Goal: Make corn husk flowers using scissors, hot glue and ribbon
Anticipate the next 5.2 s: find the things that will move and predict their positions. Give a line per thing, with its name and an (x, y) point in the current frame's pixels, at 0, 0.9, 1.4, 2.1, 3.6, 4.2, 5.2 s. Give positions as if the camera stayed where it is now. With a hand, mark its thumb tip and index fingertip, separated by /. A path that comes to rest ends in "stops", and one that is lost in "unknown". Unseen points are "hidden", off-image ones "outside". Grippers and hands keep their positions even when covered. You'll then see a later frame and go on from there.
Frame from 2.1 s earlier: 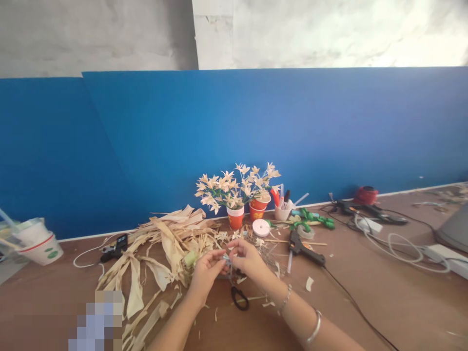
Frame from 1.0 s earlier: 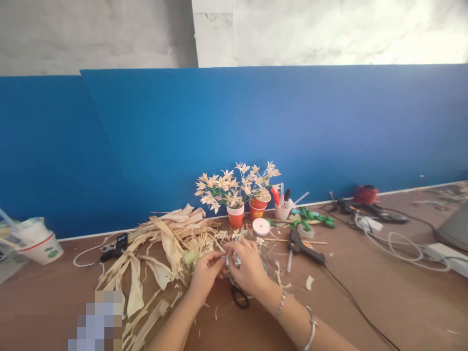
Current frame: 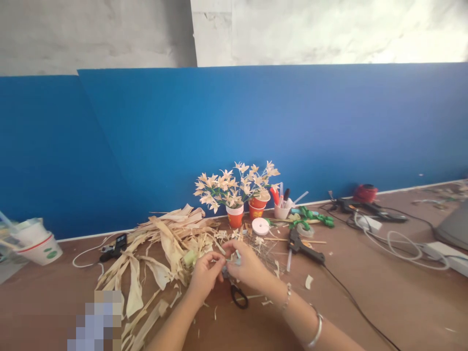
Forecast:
light blue ribbon: (236, 260) (235, 259) (229, 261) (232, 262) (230, 270) (230, 266) (231, 263)
right hand: (231, 265)/(224, 250) (234, 261)/(225, 251) (233, 265)/(221, 252) (233, 257)/(224, 249) (231, 265)/(224, 251) (233, 259)/(226, 247) (231, 253)/(224, 246)

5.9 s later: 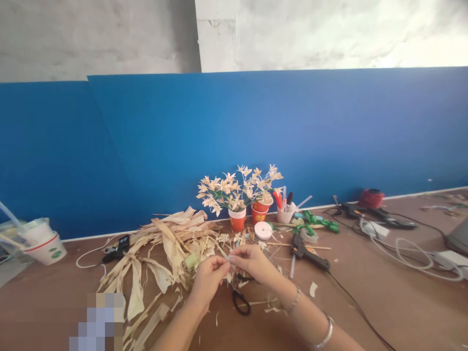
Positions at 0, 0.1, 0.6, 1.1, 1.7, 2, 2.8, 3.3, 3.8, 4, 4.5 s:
black hot glue gun: (305, 253) (305, 253) (305, 253) (305, 253) (305, 253) (297, 241) (271, 235) (246, 253) stops
light blue ribbon: (231, 260) (231, 260) (230, 258) (231, 259) (229, 259) (248, 262) (248, 263) (254, 277) stops
right hand: (230, 260)/(229, 262) (230, 260)/(231, 263) (229, 258)/(230, 263) (232, 258)/(231, 263) (228, 259)/(230, 265) (293, 247)/(288, 242) (267, 245)/(263, 240) (245, 266)/(238, 260) (246, 268)/(241, 267) (247, 267)/(242, 264) (249, 268)/(243, 264)

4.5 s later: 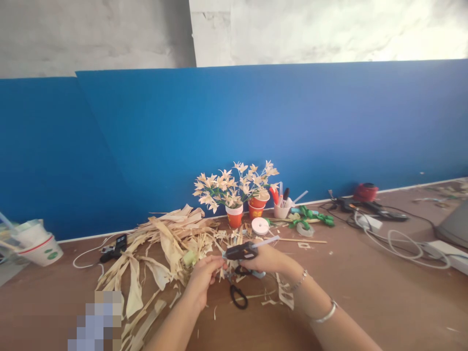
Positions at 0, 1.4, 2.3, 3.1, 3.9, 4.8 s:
black hot glue gun: (241, 252) (242, 252) (242, 253) (273, 239) (301, 246) (301, 246)
light blue ribbon: (252, 272) (253, 273) (252, 272) (251, 257) (231, 256) (228, 262)
right hand: (246, 263)/(240, 259) (250, 265)/(244, 262) (250, 265)/(243, 261) (278, 246)/(270, 243) (231, 258)/(229, 256) (228, 260)/(228, 261)

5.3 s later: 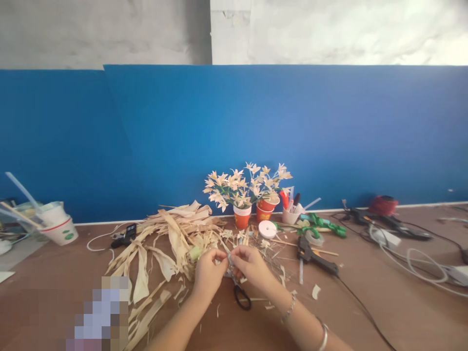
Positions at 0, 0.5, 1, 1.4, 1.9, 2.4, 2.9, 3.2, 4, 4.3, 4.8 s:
black-handled scissors: (240, 291) (240, 291) (240, 291) (240, 291) (240, 291) (240, 291) (240, 291) (240, 291) (239, 288) (236, 276) (255, 277)
light blue ribbon: (230, 261) (230, 262) (231, 261) (230, 259) (231, 260) (230, 259) (232, 257) (234, 256) (230, 253) (234, 251) (239, 255)
thin wooden stem stick: (226, 249) (226, 249) (227, 249) (226, 248) (226, 248) (226, 249) (227, 251) (228, 253) (221, 247) (221, 245) (218, 242)
left hand: (226, 259)/(227, 261) (226, 259)/(229, 258) (226, 260)/(228, 260) (226, 260)/(229, 259) (227, 259)/(228, 259) (228, 261)/(228, 257) (231, 260)/(230, 255) (232, 258)/(234, 256) (225, 252)/(222, 252) (224, 250)/(223, 249) (221, 246)/(218, 243)
right hand: (229, 256)/(232, 261) (229, 255)/(232, 262) (230, 256)/(233, 263) (231, 256)/(233, 261) (231, 256)/(233, 261) (231, 256)/(232, 262) (232, 254)/(235, 259) (233, 251)/(234, 254) (250, 290)/(243, 277) (252, 282)/(239, 267) (265, 282)/(256, 276)

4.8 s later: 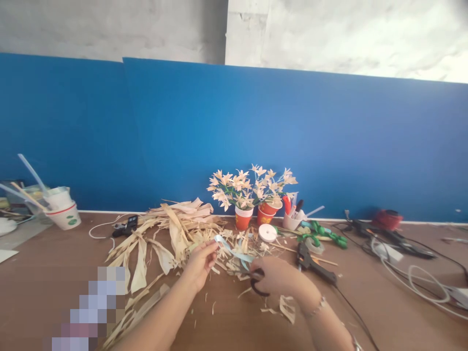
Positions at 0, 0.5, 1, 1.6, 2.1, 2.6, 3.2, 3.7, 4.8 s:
black-handled scissors: (252, 279) (242, 259) (235, 260) (234, 260) (234, 260) (234, 260) (234, 262) (234, 261) (250, 269)
light blue ribbon: (238, 255) (231, 251) (227, 248) (226, 247) (224, 247) (225, 248) (225, 259) (224, 259) (234, 261)
thin wooden stem stick: (217, 241) (217, 240) (220, 243) (220, 245) (220, 245) (219, 245) (221, 254) (221, 255) (212, 243)
left hand: (220, 245)/(217, 242) (219, 245)/(216, 242) (222, 248)/(220, 248) (221, 249)/(220, 250) (220, 250)/(219, 251) (221, 251)/(223, 244) (222, 254)/(220, 256) (222, 255)/(219, 256) (215, 245)/(214, 240)
right hand: (262, 284)/(253, 278) (244, 269)/(238, 264) (231, 266)/(228, 262) (230, 268)/(224, 264) (231, 268)/(226, 266) (231, 271)/(229, 269) (232, 271)/(228, 268) (233, 272)/(230, 270) (250, 278)/(250, 268)

